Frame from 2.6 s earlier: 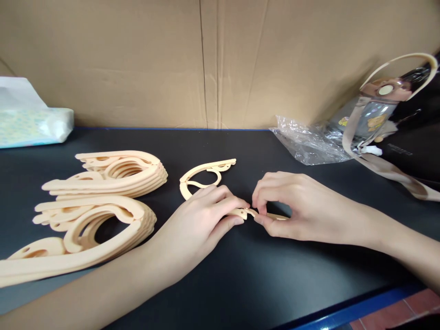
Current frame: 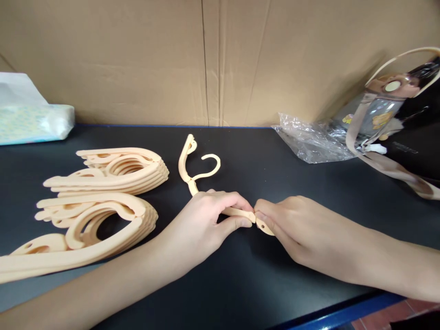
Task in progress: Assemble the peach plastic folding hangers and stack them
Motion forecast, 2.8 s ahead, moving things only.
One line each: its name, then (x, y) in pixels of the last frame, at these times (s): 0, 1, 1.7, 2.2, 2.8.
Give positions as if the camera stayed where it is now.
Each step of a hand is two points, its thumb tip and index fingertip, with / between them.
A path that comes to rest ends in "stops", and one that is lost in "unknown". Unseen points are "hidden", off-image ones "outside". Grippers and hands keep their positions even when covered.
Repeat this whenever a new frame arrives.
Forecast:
peach plastic folding hanger: (198, 186) (221, 195) (244, 193) (248, 190) (260, 216)
peach hanger arm extension piece: (268, 228) (262, 182) (257, 178) (254, 176) (243, 201)
left hand: (249, 217)/(254, 219) (238, 200)/(217, 175) (226, 204)/(243, 180) (226, 203)/(240, 191) (249, 235)/(245, 184)
right hand: (273, 223)/(278, 236) (275, 196)/(269, 208) (270, 182)/(250, 184) (257, 183)/(256, 174) (257, 198)/(246, 178)

